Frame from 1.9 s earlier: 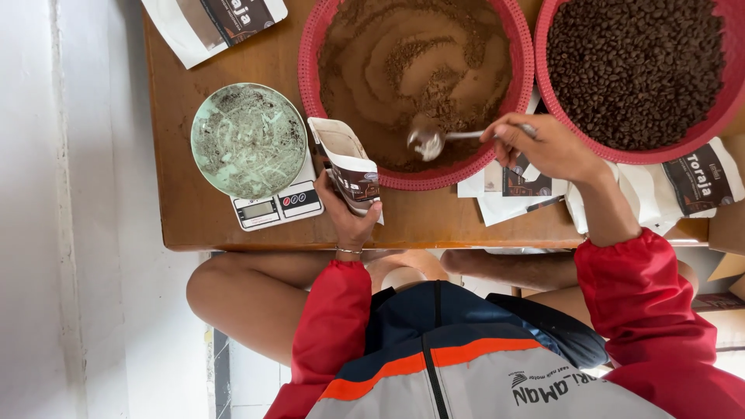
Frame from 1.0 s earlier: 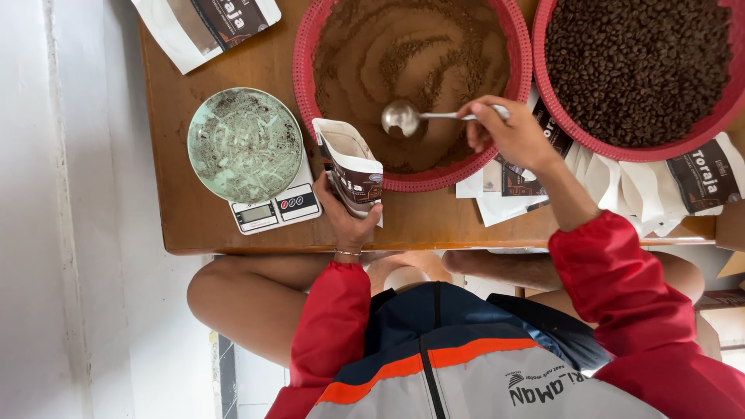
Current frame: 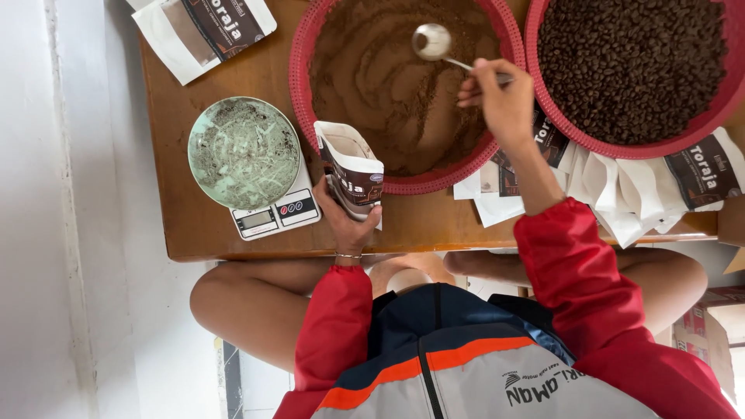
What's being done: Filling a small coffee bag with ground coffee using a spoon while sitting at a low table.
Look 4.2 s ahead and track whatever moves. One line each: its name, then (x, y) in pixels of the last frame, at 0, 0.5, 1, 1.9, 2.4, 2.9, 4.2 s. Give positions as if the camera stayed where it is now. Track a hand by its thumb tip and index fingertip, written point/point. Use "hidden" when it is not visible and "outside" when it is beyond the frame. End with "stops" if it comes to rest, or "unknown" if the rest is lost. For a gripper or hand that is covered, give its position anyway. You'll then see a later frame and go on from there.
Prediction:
brown and white Toraja coffee pouch: (353, 172) (350, 173) (351, 173) (361, 175) (361, 179) (371, 189) (365, 193)
long-handled metal spoon: (456, 62) (434, 149) (469, 135) (490, 128) (469, 141) (467, 158) (421, 200)
left hand: (378, 207)/(328, 175) (385, 204)/(329, 174) (385, 205)/(330, 175) (391, 211)/(333, 183) (389, 215)/(332, 185) (399, 210)/(326, 171) (395, 207)/(333, 177)
right hand: (478, 64)/(468, 73) (462, 158)/(455, 172) (506, 144)/(490, 156) (520, 157)/(509, 136) (508, 166)/(493, 146) (517, 186)/(497, 162) (468, 240)/(447, 213)

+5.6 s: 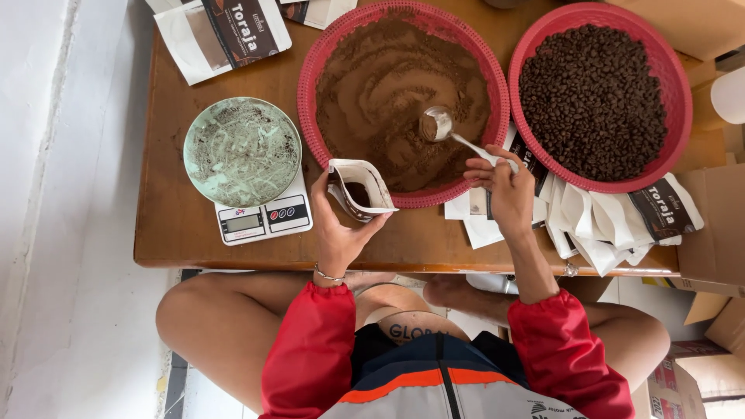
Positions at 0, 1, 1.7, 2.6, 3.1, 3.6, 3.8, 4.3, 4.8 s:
brown and white Toraja coffee pouch: (360, 192) (369, 190) (352, 159) (299, 213) (307, 213) (305, 207) (305, 205) (308, 208) (312, 210)
long-handled metal spoon: (463, 142) (433, 180) (504, 143) (454, 168) (434, 186) (392, 161) (405, 122) (439, 183) (392, 175)
left hand: (392, 213)/(333, 170) (400, 205)/(339, 167) (382, 189)/(317, 143) (347, 226)/(275, 178) (354, 229)/(288, 181) (354, 229)/(293, 181) (356, 228)/(290, 178) (356, 230)/(281, 180) (359, 232)/(290, 182)
right hand: (505, 162)/(488, 148) (490, 225)/(466, 199) (543, 198)/(537, 168) (496, 201)/(481, 182) (479, 208)/(458, 194) (433, 167)/(415, 161) (448, 129)/(431, 121) (481, 201)/(465, 194) (437, 152)/(425, 169)

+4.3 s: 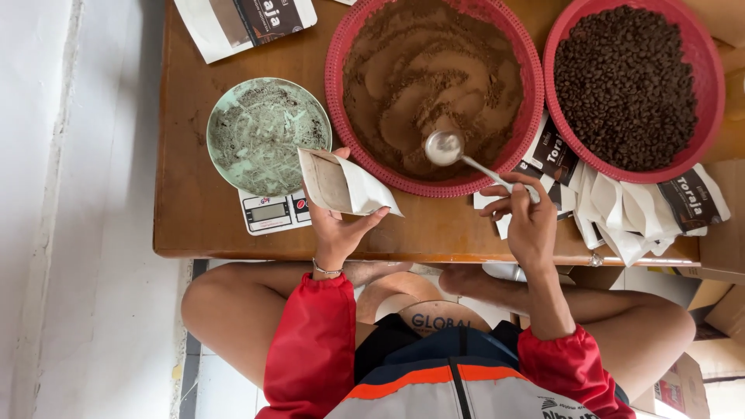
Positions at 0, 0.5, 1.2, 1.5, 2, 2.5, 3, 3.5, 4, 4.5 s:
brown and white Toraja coffee pouch: (346, 185) (349, 187) (415, 135) (441, 93) (445, 90) (389, 60) (396, 139) (373, 102) (362, 53) (385, 60)
long-handled metal spoon: (476, 166) (424, 156) (496, 103) (574, 65) (570, 66) (499, 136) (488, 146) (521, 147) (512, 146) (531, 133)
left hand: (393, 211)/(320, 154) (396, 213)/(329, 157) (439, 169)/(381, 102) (447, 130)/(407, 66) (455, 131)/(412, 63) (418, 94)/(360, 25) (400, 148)/(384, 95) (425, 142)/(355, 71) (395, 95)/(341, 12) (408, 105)/(360, 16)
right hand: (521, 187)/(503, 179) (475, 135)/(459, 152) (541, 119)/(531, 122) (619, 104)/(615, 97) (613, 117)/(596, 116) (510, 175)/(507, 155) (501, 197)/(507, 166) (533, 197)/(540, 163) (557, 172)/(545, 148) (554, 167)/(554, 161)

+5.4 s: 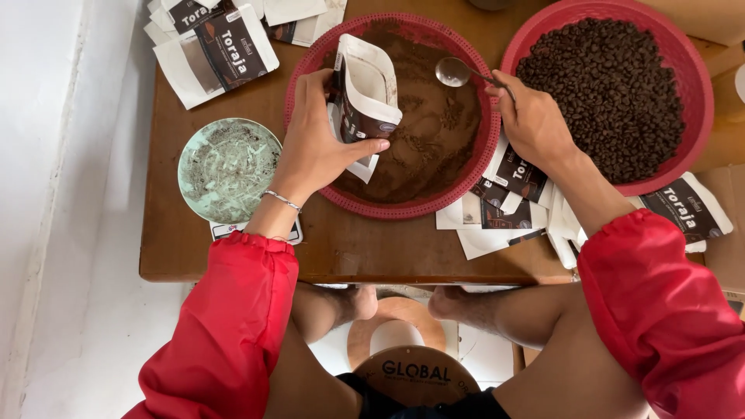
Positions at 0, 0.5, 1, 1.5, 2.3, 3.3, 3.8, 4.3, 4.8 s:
long-handled metal spoon: (476, 76) (472, 85) (494, 47) (449, 57) (445, 53) (469, 51) (478, 60) (496, 102) (450, 96)
left hand: (381, 146)/(336, 73) (387, 135)/(338, 67) (386, 143)/(338, 89) (392, 140)/(342, 93) (389, 134)/(341, 91) (384, 138)/(336, 90) stops
right hand: (504, 95)/(500, 73) (507, 94)/(494, 85) (556, 65)/(530, 40) (512, 86)/(490, 58) (504, 91)/(488, 57) (497, 92)/(480, 56) (509, 87)/(500, 68) (526, 107)/(518, 106) (478, 116)/(468, 94)

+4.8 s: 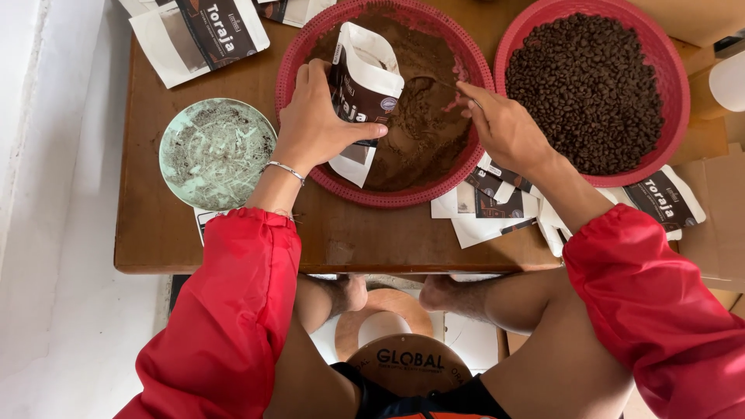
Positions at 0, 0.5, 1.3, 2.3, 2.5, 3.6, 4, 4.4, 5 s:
long-handled metal spoon: (443, 85) (482, 70) (485, 126) (469, 89) (429, 119) (454, 101) (465, 99) (484, 83) (477, 126)
right hand: (472, 106)/(462, 83) (502, 93)/(491, 69) (519, 113)/(504, 133) (526, 79)/(499, 78) (470, 100)/(452, 107) (513, 87)/(490, 94) (509, 79)/(493, 84) (511, 82)/(502, 73) (497, 105)/(496, 118)

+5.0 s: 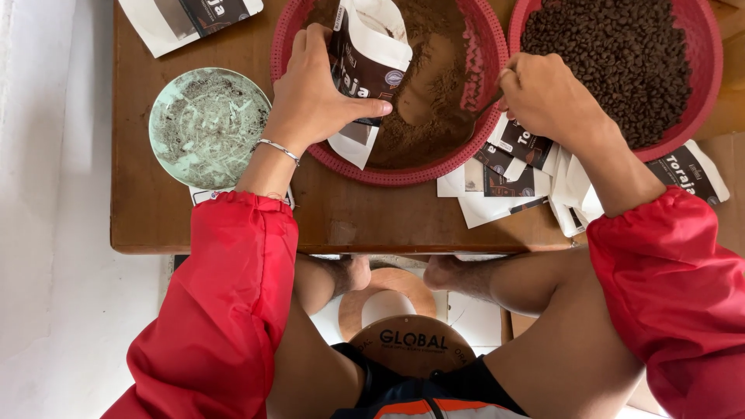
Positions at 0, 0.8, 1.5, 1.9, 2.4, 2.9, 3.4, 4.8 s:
brown and white Toraja coffee pouch: (370, 72) (360, 71) (349, 59) (345, 55) (326, 36) (307, 28) (298, 28) (281, 18)
long-handled metal spoon: (489, 102) (427, 52) (422, 78) (445, 71) (392, 49) (373, 92) (372, 43) (353, 44)
left hand: (381, 108)/(334, 41) (375, 99)/(325, 27) (371, 71)/outside (369, 61)/outside (354, 24)/outside (337, 8)/outside (328, 5)/outside (311, 0)/outside
right hand: (512, 79)/(509, 94) (467, 71)/(452, 54) (460, 63)/(450, 65) (491, 46)/(474, 57) (423, 20)/(413, 28) (406, 57)/(398, 64) (402, 17)/(397, 23) (369, 26)/(363, 31)

